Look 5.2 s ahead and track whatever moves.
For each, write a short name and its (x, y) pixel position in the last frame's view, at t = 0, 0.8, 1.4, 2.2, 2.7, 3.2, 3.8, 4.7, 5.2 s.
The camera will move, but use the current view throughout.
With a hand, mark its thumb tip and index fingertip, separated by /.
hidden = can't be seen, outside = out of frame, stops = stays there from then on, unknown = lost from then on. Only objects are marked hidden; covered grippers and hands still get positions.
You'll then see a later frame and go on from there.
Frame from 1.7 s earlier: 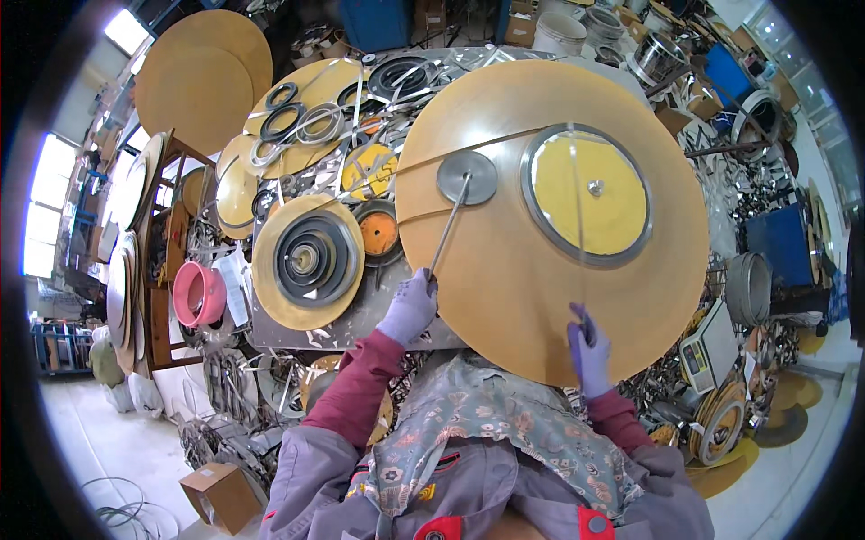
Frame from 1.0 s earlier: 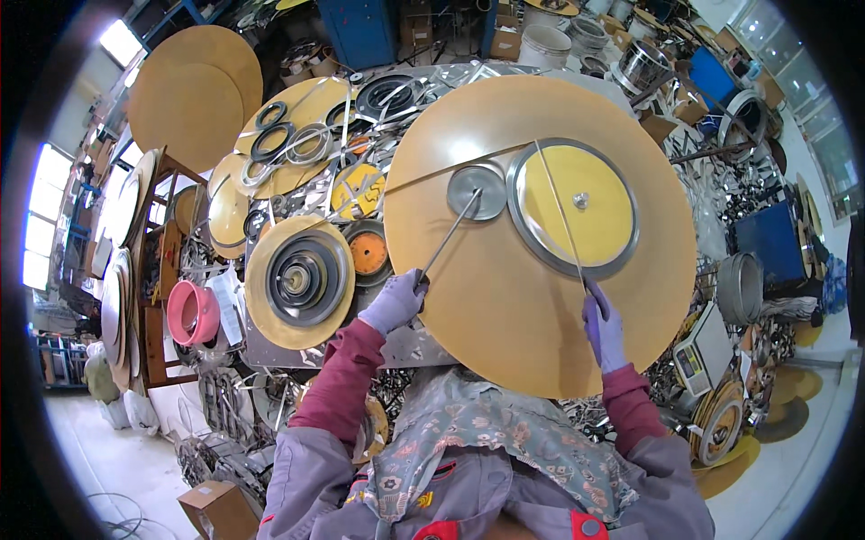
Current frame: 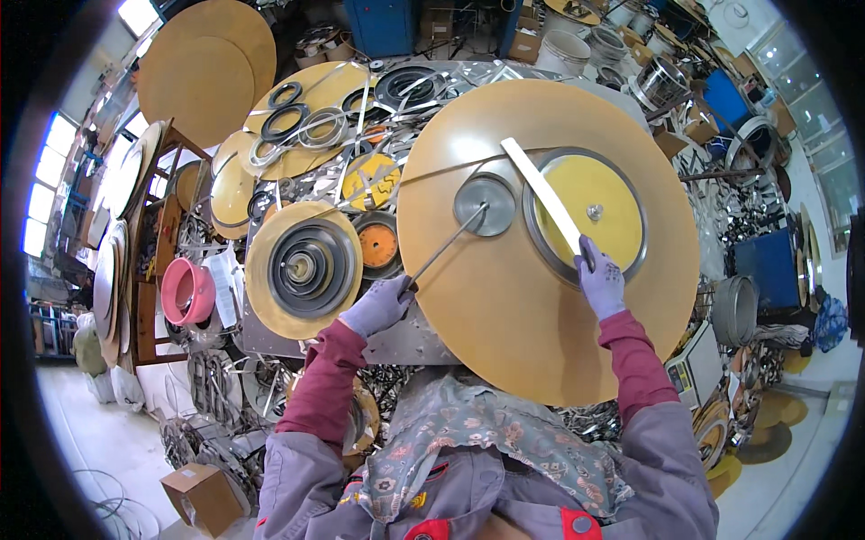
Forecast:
thin metal rod: (447, 244) (460, 272) (456, 269) (461, 276) (464, 280) (465, 281) (464, 280) (458, 277) (465, 283)
small gray metal disc: (484, 205) (496, 231) (489, 226) (496, 234) (498, 238) (499, 239) (499, 241) (491, 237) (498, 243)
long flat metal bar: (543, 194) (566, 184) stops
left hand: (412, 296)/(414, 288) (424, 325)/(425, 317) (426, 324)/(422, 319) (428, 330)/(425, 326) (429, 332)/(426, 327) (430, 332)/(427, 327) (428, 334)/(426, 327) stops
right hand: (581, 260)/(586, 238) (592, 242)/(597, 228) stops

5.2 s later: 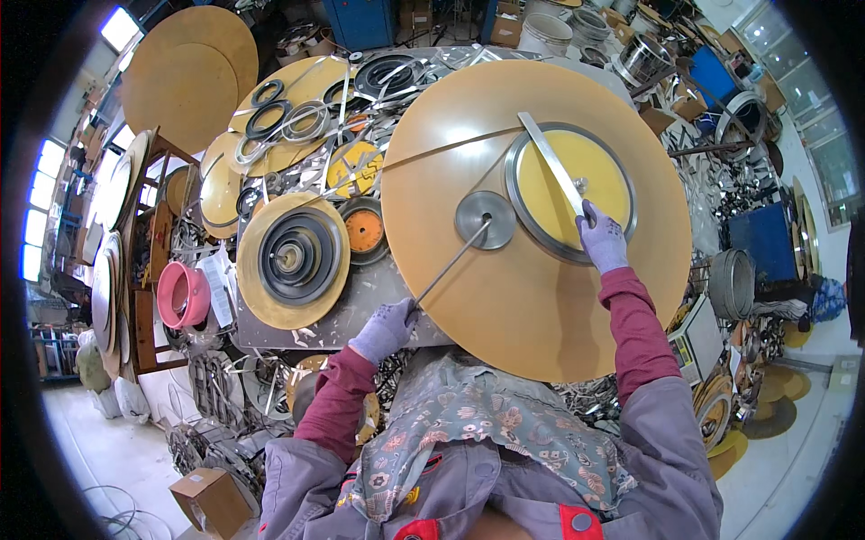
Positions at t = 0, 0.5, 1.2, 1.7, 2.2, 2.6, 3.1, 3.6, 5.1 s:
thin metal rod: (453, 262) (457, 267) (454, 266) (456, 266) (458, 264) (456, 262) (443, 247) (448, 255) (462, 294)
small gray metal disc: (484, 220) (488, 225) (488, 225) (488, 223) (489, 222) (483, 220) (470, 202) (476, 211) hidden
long flat metal bar: (553, 163) (553, 164) (552, 164) (550, 165) (548, 167) (517, 240) (530, 236) (619, 220) (295, 210)
left hand: (418, 316)/(412, 313) (417, 320)/(415, 316) (416, 318)/(412, 313) (414, 316)/(411, 312) (417, 317)/(416, 311) (421, 318)/(420, 312) (415, 301)/(412, 297) (419, 313)/(418, 303) (443, 338)/(441, 326)
right hand: (581, 218)/(587, 203) (582, 219)/(587, 204) (580, 217)/(587, 202) (580, 219)/(586, 204) (581, 221)/(586, 204) (565, 317)/(568, 291) (571, 315)/(576, 291) (622, 286)/(630, 273) (325, 185)/(319, 177)

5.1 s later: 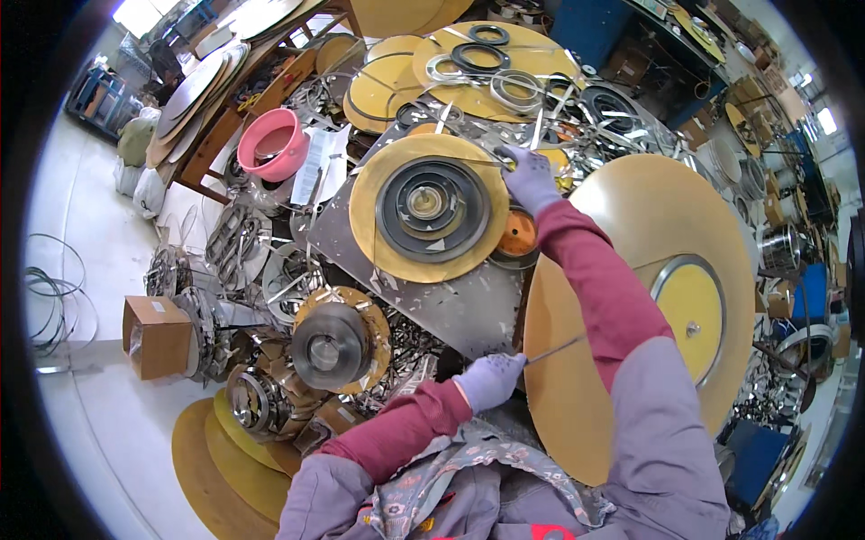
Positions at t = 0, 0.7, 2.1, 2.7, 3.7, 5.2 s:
thin metal rod: (554, 350) (571, 345) (553, 333) (565, 304) (569, 324) (570, 330)
small gray metal disc: hidden (608, 315) (594, 306) (600, 277) (607, 299) (609, 302)
long flat metal bar: (459, 161) (627, 197) (703, 315) (690, 287) (688, 289) (682, 296)
left hand: (511, 375)/(515, 364) (505, 380)/(505, 372) (484, 354)/(483, 347) (497, 333)/(498, 327) (500, 347)/(500, 339) (506, 351)/(506, 345)
right hand: (506, 163)/(503, 150) (685, 254)/(682, 242) (733, 370)/(735, 358) (679, 341)/(685, 336) (676, 346)/(683, 339) (665, 356)/(679, 345)

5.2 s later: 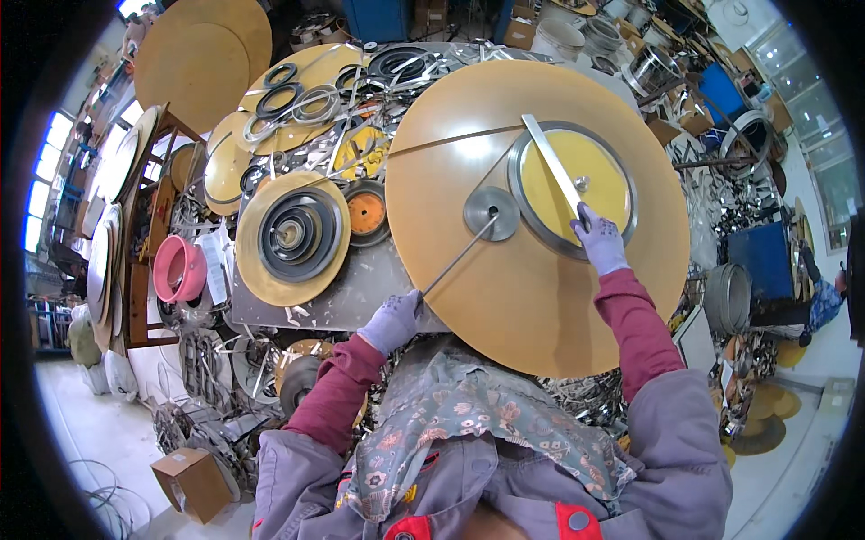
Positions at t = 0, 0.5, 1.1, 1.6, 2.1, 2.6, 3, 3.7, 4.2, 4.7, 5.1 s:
thin metal rod: (458, 256) (443, 232) (432, 262) (420, 266) (408, 294) (413, 285) (370, 326) (361, 280) stops
small gray metal disc: (491, 213) (471, 190) (468, 220) (453, 219) (439, 244) (445, 235) (447, 241) (431, 211) (465, 145) (453, 189) (390, 294)
long flat metal bar: (553, 165) (546, 171) (515, 217) (508, 226) (498, 252) (497, 218) (598, 207) (615, 265) (652, 225) (650, 224) (620, 232)
left hand: (419, 308)/(418, 302) (410, 292)/(411, 282) (388, 316)/(386, 312) (383, 323)/(379, 318) (377, 348)/(373, 346) (379, 342)/(376, 339) (360, 383)/(355, 382) (457, 256)/(413, 203) (460, 173)/(457, 146) (477, 215)/(452, 159) (411, 315)/(378, 264)
right hand: (574, 223)/(583, 206) (577, 235)/(582, 212) (569, 284)/(564, 266) (562, 296)/(559, 278) (557, 316)/(550, 296) (552, 292)/(548, 274) (602, 294)/(607, 281) (593, 338)/(609, 325) (635, 294)/(647, 282) (631, 286)/(644, 274) (605, 302)/(615, 291)

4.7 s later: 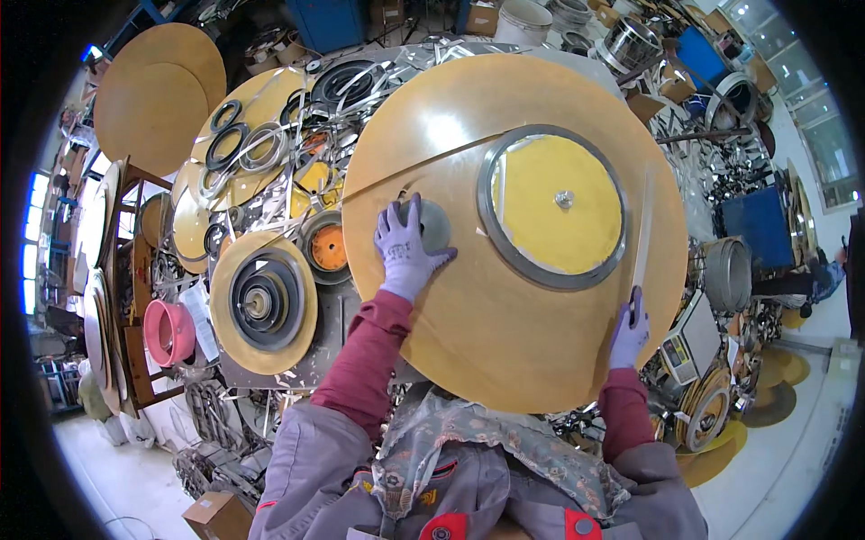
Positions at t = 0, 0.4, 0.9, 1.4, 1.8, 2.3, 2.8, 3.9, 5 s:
small gray metal disc: (420, 227) (369, 353) (366, 334) stops
long flat metal bar: (645, 229) (611, 243) (627, 228) (622, 223) (621, 218) (653, 228) (647, 198) stops
large tan turntable with yellow hub and metal coil: (516, 231) (516, 231) (516, 231) (516, 231) (523, 233) (527, 234) (527, 234) (530, 242) (533, 243)
left hand: (451, 252)/(414, 194) (395, 368)/(351, 326) (394, 351)/(358, 320) (463, 323)/(439, 288) (498, 267)/(479, 235) (391, 202)/(378, 174) (373, 171)/(376, 158) (460, 205)/(452, 185) (537, 292)/(534, 288)
right hand: (627, 305)/(640, 289) (599, 326)/(610, 311) (623, 296)/(630, 278) (623, 295)/(629, 279) (628, 289)/(633, 273) (642, 291)/(651, 277) (594, 305)/(606, 280) (567, 371)/(566, 364) (600, 404)/(583, 404)

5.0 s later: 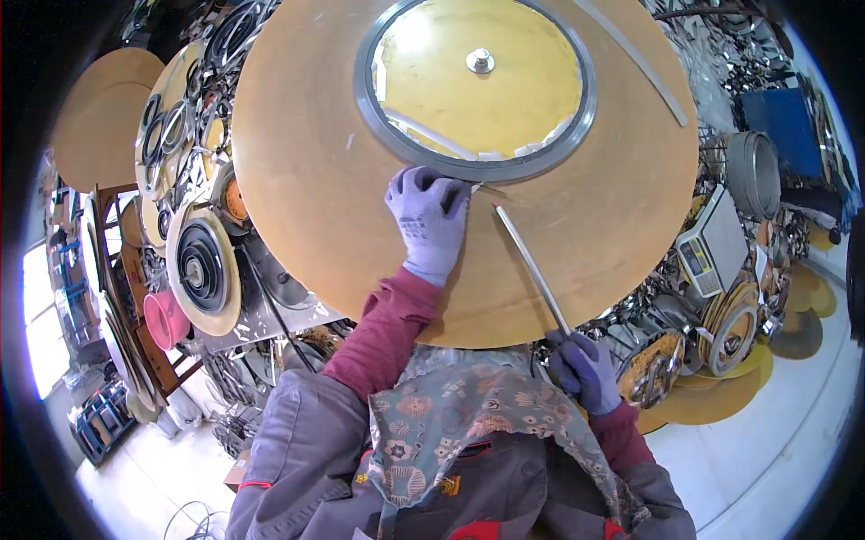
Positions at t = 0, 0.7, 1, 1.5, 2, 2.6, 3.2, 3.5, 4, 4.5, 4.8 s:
long flat metal bar: (635, 57) (635, 57) (635, 57) (635, 57) (635, 57) (635, 57) (635, 57) (635, 57) (635, 57) (640, 78) (653, 5)
large tan turntable with yellow hub and metal coil: (466, 128) (470, 120) (477, 123) (486, 103) (486, 103) (486, 103) (486, 103) (486, 103) (486, 103) (482, 57) (485, 30)
notched silver metal ring: (734, 340) (734, 340) (734, 340) (734, 340) (738, 336) (751, 346) (684, 107) (503, 49) (488, 50) outside outside
short narrow metal strip: (532, 270) (567, 240) (685, 239) (661, 248) hidden hidden hidden hidden hidden hidden hidden
left hand: (465, 191)/(457, 186) (446, 185)/(436, 182) (436, 185)/(424, 179) (384, 179)/(378, 166) (517, 236)/(498, 216) (646, 150)/(650, 117) outside (367, 61)/(340, 46) (371, 92)/(344, 78) (425, 7)/outside (442, 4)/outside
right hand: (570, 341)/(552, 338) (608, 310)/(587, 307) (655, 280)/(662, 273) (651, 273)/(653, 262) (713, 326)/(719, 332) (734, 354)/(738, 355) (719, 228)/(709, 204) (599, 140)/(581, 128) (609, 63)/(583, 37) (602, 5)/outside outside

